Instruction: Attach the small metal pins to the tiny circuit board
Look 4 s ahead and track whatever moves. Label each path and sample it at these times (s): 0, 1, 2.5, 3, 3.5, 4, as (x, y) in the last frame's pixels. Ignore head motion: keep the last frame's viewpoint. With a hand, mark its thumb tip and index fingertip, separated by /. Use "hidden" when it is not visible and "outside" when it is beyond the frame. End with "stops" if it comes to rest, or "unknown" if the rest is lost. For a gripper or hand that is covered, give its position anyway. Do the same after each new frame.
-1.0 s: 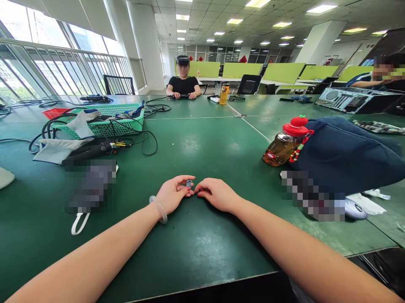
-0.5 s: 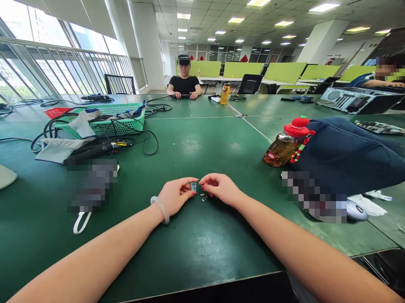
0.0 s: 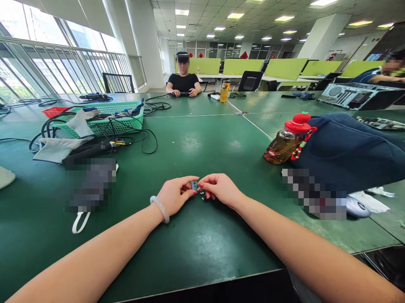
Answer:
left hand: (196, 191)/(199, 180) (195, 193)/(203, 180) (194, 189)/(194, 182) (194, 189)/(194, 183) (197, 194)/(195, 188) (197, 195)/(195, 187)
right hand: (198, 184)/(198, 187) (198, 187)/(197, 190) (205, 192)/(206, 195) (206, 190)/(206, 193) (199, 188)/(201, 190) (210, 190)/(207, 192)

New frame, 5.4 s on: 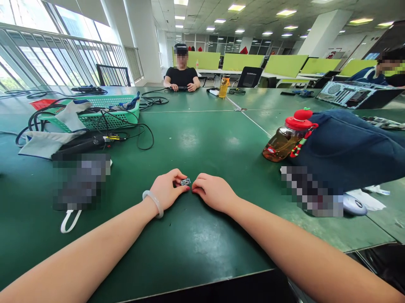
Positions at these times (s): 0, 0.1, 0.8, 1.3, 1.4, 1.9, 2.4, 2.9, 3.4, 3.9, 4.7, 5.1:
tiny blue circuit board: (185, 182) (186, 183) (190, 183) (190, 182) (190, 183) (192, 185) stops
small silver metal pin: hidden hidden hidden hidden hidden hidden (198, 195) (198, 195) (198, 195) (198, 195) (196, 186) (193, 187)
left hand: (190, 187)/(186, 181) (191, 188)/(187, 182) (197, 190)/(190, 184) (196, 191)/(189, 183) (196, 190)/(189, 183) (196, 193)/(191, 185) (196, 194)/(191, 186) (196, 194)/(192, 187) stops
right hand: (194, 189)/(194, 192) (195, 187)/(194, 190) (198, 183)/(195, 184) (200, 185)/(195, 180) (199, 191)/(200, 185) (200, 191)/(203, 193) (205, 198)/(206, 195) (203, 192)/(203, 194) (206, 185)/(206, 184) (208, 184)/(207, 187) (203, 184)/(201, 186) (199, 187)/(197, 188)

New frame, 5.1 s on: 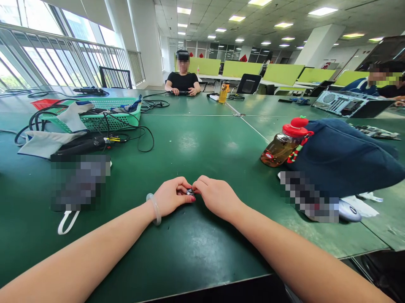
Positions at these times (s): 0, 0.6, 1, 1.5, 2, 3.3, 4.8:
left hand: (196, 199)/(191, 192) (193, 192)/(190, 185) (194, 193)/(189, 186) (194, 192)/(189, 186) (195, 193)/(188, 187) (196, 199)/(192, 194) (139, 171)/(144, 169)
right hand: (198, 190)/(197, 191) (199, 195)/(198, 191) (199, 189)/(198, 193) (195, 189)/(190, 186) (195, 191)/(188, 187) (196, 197)/(192, 190) (201, 181)/(201, 182)

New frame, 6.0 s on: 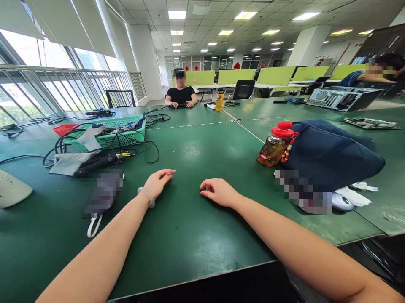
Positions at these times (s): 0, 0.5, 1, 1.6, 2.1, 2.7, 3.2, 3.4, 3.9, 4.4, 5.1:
left hand: (171, 173)/(174, 172) (196, 188)/(199, 186) (192, 182)/(195, 183) (194, 191)/(196, 181) (196, 194)/(199, 184) (193, 195)/(199, 184) (191, 194)/(197, 185) (190, 189)/(192, 183) (199, 198)/(200, 192) (198, 196)/(190, 191) (195, 199)/(186, 194)
right hand: (202, 193)/(202, 191) (199, 196)/(196, 189) (195, 198)/(190, 194) (200, 191)/(196, 191) (200, 191)/(199, 187) (200, 192)/(199, 184) (201, 192)/(199, 186) (207, 197)/(207, 195) (206, 199)/(205, 199) (200, 191)/(197, 193) (198, 197)/(193, 198)

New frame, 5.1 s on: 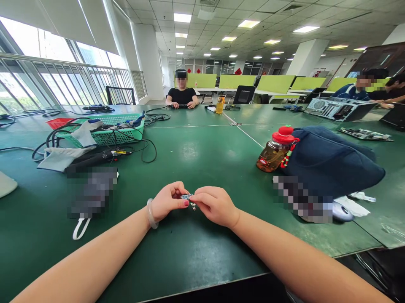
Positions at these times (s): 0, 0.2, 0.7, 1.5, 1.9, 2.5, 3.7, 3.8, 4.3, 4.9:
tiny blue circuit board: (187, 197) (186, 198) (187, 192) (187, 192) (186, 191) (186, 190) (182, 186) stops
left hand: (191, 203)/(182, 196) (190, 204)/(183, 196) (192, 198)/(185, 191) (192, 198)/(186, 192) (192, 197)/(185, 191) (191, 194)/(184, 189) (188, 188)/(181, 185) stops
right hand: (195, 201)/(189, 202) (194, 203)/(187, 201) (196, 207)/(192, 200) (194, 203)/(195, 205) (193, 202)/(193, 203) (192, 203)/(193, 204) (200, 199)/(198, 199) (200, 194)/(199, 195) (202, 197)/(200, 197) (196, 197)/(198, 197)

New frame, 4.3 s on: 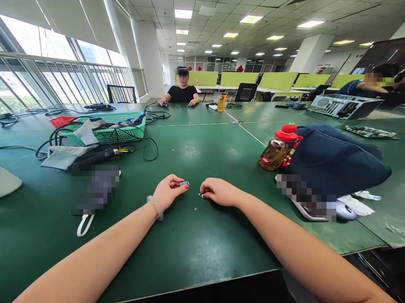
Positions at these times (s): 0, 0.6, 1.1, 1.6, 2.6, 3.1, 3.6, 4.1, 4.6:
tiny blue circuit board: (184, 183) (186, 184) (186, 184) (186, 185) (186, 186) (187, 186) (187, 185) (187, 186) (190, 197)
left hand: (190, 186)/(183, 183) (191, 188)/(184, 184) (191, 188)/(184, 184) (192, 189)/(184, 184) (192, 190)/(184, 185) (192, 190)/(185, 185) (192, 190)/(185, 185) (193, 192)/(185, 186) (196, 203)/(189, 196)
right hand: (205, 194)/(203, 195) (198, 194)/(200, 195) (197, 195)/(200, 194) (199, 195)/(199, 195) (197, 195)/(200, 194) (200, 194)/(200, 195) (200, 194)/(199, 194) (199, 194)/(200, 195) (195, 197)/(197, 197)

